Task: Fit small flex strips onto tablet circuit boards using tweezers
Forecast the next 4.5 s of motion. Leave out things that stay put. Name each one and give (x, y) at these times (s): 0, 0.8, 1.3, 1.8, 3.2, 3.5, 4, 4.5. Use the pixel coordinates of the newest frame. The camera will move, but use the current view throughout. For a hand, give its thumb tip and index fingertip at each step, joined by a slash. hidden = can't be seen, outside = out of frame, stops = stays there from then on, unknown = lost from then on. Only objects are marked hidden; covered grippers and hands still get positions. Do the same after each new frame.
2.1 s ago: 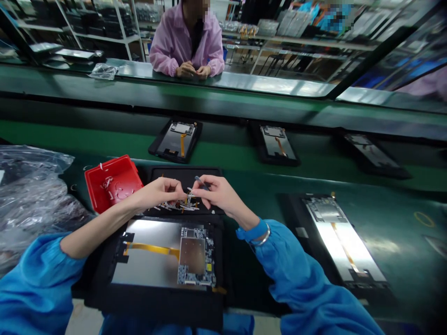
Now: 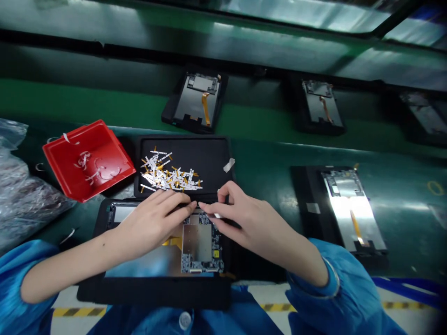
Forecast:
metal tweezers: (218, 217) (239, 188) (241, 188) (239, 189) (252, 288) (238, 306) (220, 311) (215, 310)
small white and orange flex strip: (197, 205) (210, 212) stops
left hand: (183, 216)/(193, 209) (191, 225)/(206, 219) (194, 228)/(208, 221) (189, 232)/(204, 223) (216, 270)/(207, 263) (217, 265)/(209, 266) stops
right hand: (213, 217)/(201, 208) (223, 194)/(236, 187) (225, 190)/(239, 187) (224, 189)/(238, 187) (233, 277)/(234, 281) (227, 293)/(217, 287) (221, 288)/(212, 284) (223, 288)/(211, 283)

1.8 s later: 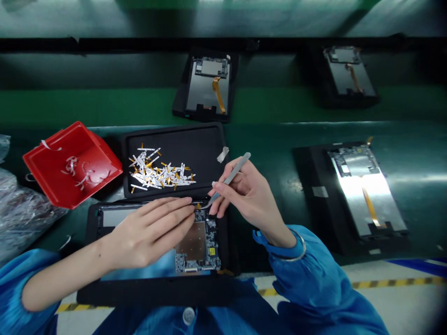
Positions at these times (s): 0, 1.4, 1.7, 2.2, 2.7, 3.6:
metal tweezers: (228, 181) (251, 283) (236, 304) (217, 310) (212, 309) (212, 295)
left hand: (179, 232)/(194, 220) (211, 268)/(201, 262) (211, 263)/(203, 265) stops
right hand: (211, 183)/(227, 179) (230, 273)/(232, 277) (223, 291)/(214, 285) (217, 286)/(208, 283) (218, 286)/(208, 281) (212, 280)/(209, 286)

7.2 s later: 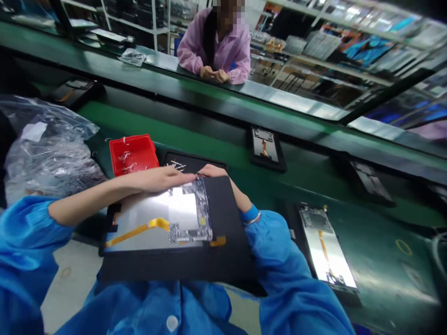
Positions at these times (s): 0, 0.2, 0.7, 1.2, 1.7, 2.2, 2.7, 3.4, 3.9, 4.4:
tablet assembly on black foam tray: (161, 219) (159, 229) (162, 226) stops
metal tweezers: hidden hidden (205, 178) (221, 184) (217, 210) (207, 208) (215, 209) (225, 193) (221, 190) (220, 192)
small white and orange flex strip: hidden hidden (195, 181) (198, 184) (196, 204) (192, 203) (194, 203) (199, 206) (198, 207) (195, 208)
left hand: (194, 179)/(184, 195) (200, 205)/(189, 210) (191, 180)/(187, 184) (196, 188)/(193, 196) (147, 165)/(151, 166) (177, 192)/(183, 192) (180, 206)/(190, 205) (179, 203)/(195, 202) (179, 211)/(194, 210) (179, 216)/(193, 217)
right hand: (197, 182)/(198, 180) (190, 185)/(192, 185) (196, 180)/(198, 182) (200, 187)/(201, 190) (202, 205)/(198, 205) (199, 205)/(195, 207) (202, 208)/(197, 207) (222, 184)/(223, 193) (206, 195)/(215, 192) (208, 193)/(218, 192)

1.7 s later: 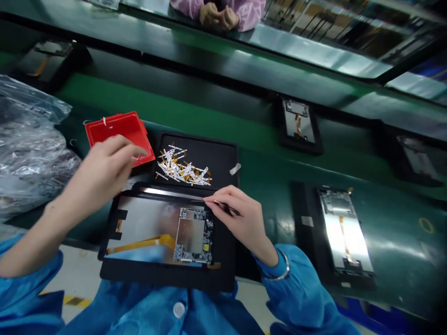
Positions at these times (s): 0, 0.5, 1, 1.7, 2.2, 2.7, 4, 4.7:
metal tweezers: (229, 208) (216, 206) (226, 204) (239, 188) (234, 182) (233, 186) hidden (209, 288)
left hand: (134, 158)/(141, 157) (177, 189)/(186, 188) (182, 206)/(194, 203) (181, 203)/(202, 200) (182, 211)/(200, 207) (182, 218)/(199, 216) (185, 223)/(201, 218) (208, 247)/(199, 250)
right hand: (210, 203)/(205, 203) (206, 203)/(201, 204) (210, 204)/(203, 202) (236, 178)/(237, 186) (216, 192)/(226, 184) (218, 190)/(229, 184) (264, 249)/(248, 253) (211, 282)/(207, 278)

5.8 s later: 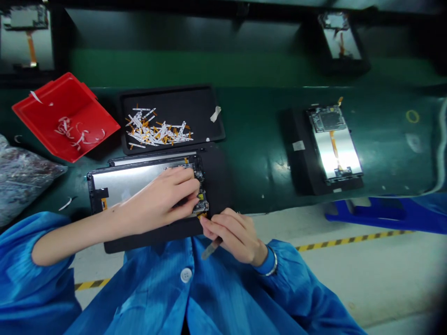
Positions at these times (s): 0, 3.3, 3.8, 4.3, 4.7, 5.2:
tablet assembly on black foam tray: (148, 195) (244, 49) (295, 18) stops
tablet assembly on black foam tray: (335, 143) (343, 139) (359, 112) (151, 170) (162, 202) (167, 207)
metal tweezers: (212, 247) hidden hidden (225, 123) (185, 129) (194, 111)
left hand: (198, 196)/(191, 204) (224, 38)/(225, 51) (334, 37)/(288, 81) (168, 113)/(163, 115) (195, 177)/(185, 149) (173, 137)/(173, 142)
right hand: (205, 222)/(199, 225) (345, 154)/(341, 156) (364, 148)/(358, 153) (190, 130)/(199, 130) (186, 141)/(187, 141) (182, 124)/(185, 124)

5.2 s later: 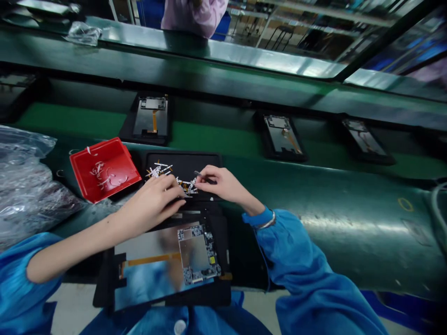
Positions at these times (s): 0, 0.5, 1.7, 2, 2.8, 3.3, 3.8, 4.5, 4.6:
metal tweezers: (206, 178) (214, 187) (206, 226) (215, 221) (221, 195) stops
small white and orange flex strip: (189, 190) (195, 193) (188, 221) (191, 219) (201, 223) (201, 226) stops
left hand: (186, 201)/(185, 201) (199, 193)/(191, 203) (174, 226)/(186, 222) (177, 232)/(190, 222) (187, 240)/(197, 233) stops
right hand: (194, 186)/(197, 186) (194, 195)/(197, 192) (203, 220)/(194, 224) (211, 218)/(197, 217) (206, 204)/(216, 196) stops

